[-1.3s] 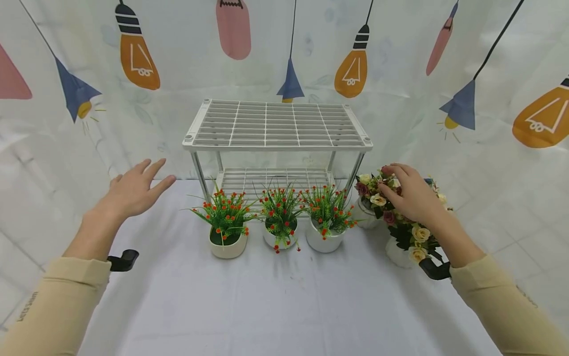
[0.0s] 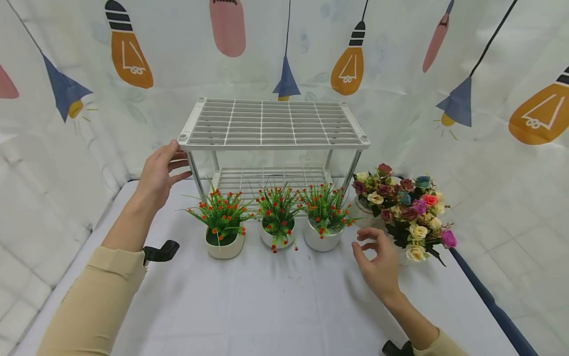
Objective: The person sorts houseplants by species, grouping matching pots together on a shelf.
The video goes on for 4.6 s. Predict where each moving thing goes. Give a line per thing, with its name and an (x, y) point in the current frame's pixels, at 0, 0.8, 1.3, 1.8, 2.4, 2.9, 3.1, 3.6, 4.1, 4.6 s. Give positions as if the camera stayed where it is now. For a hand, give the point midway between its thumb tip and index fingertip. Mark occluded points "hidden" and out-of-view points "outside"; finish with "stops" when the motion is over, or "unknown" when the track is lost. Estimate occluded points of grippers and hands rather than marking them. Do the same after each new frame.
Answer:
orange-flowered grass in ribbed white pot: (324, 220) (324, 220) (324, 219) (325, 219) (327, 217) (336, 210) (339, 203) (334, 178) (297, 126) (251, 94)
right hand: (349, 239) (329, 233) (322, 229) (319, 228) (319, 227) (326, 221) (330, 215) (322, 191) (285, 147) (239, 109)

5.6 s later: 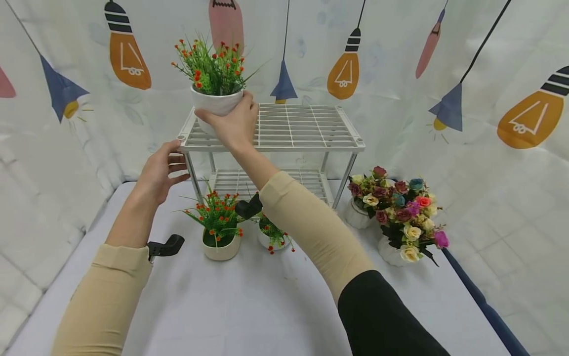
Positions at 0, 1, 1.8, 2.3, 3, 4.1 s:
red-flowered grass in small round white pot: (273, 230) (273, 230) (273, 230) (273, 230) (273, 230) (275, 218)
right hand: (210, 94) (223, 107) (284, 164) (308, 202) (285, 239) (272, 230)

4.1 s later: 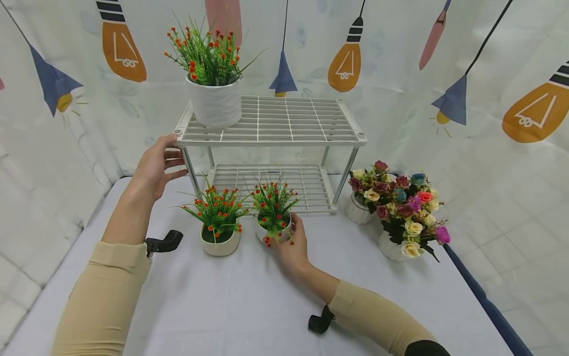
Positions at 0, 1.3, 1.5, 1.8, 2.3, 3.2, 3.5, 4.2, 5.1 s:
red-flowered grass in small round white pot: (274, 216) (302, 195) (308, 185) (316, 158) (306, 100) (275, 82) stops
right hand: (272, 226) (296, 209) (301, 199) (308, 171) (298, 121) (269, 100) (267, 97) (273, 104) (273, 169)

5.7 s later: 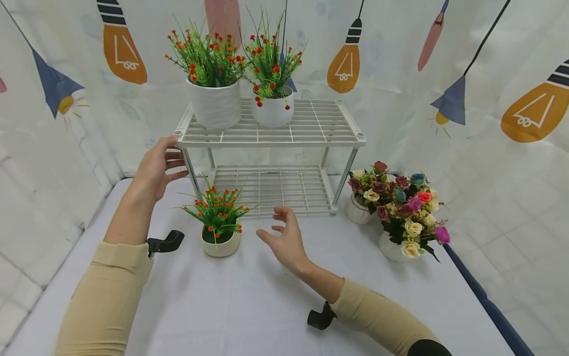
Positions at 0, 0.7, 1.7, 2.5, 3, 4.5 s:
orange-flowered grass in cream lettered pot: (220, 223) (219, 222) (228, 221) (234, 221) (237, 220) (293, 206)
right hand: (255, 221) (215, 241) (221, 237) (228, 234) (231, 234) (290, 222)

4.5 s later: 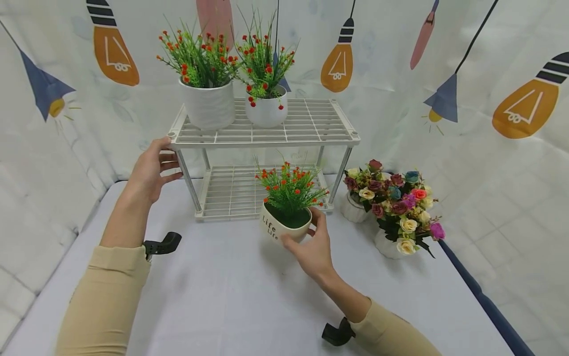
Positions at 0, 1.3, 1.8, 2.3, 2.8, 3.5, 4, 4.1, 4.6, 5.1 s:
orange-flowered grass in cream lettered pot: (288, 206) (346, 121) (330, 89) (321, 88) stops
right hand: (285, 222) (342, 137) (326, 100) (315, 99) (318, 101) (344, 150) (364, 206) (365, 216) (369, 246) (386, 255)

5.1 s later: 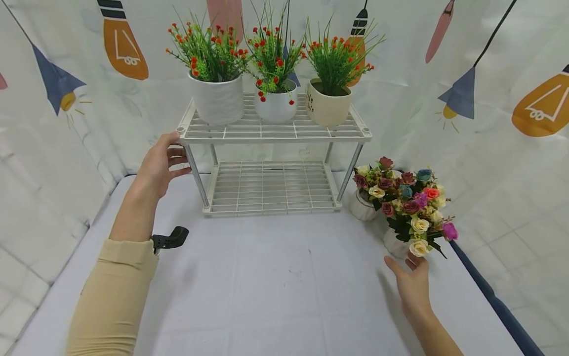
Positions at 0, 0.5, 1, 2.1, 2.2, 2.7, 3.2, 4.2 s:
cream and magenta roses in white vase: (414, 223) (415, 224) (415, 225) (414, 228) (414, 229) (401, 228) (368, 214) (283, 185)
right hand: (396, 255) (411, 245) (407, 240) (403, 241) (403, 241) (387, 237) (347, 227) (273, 198)

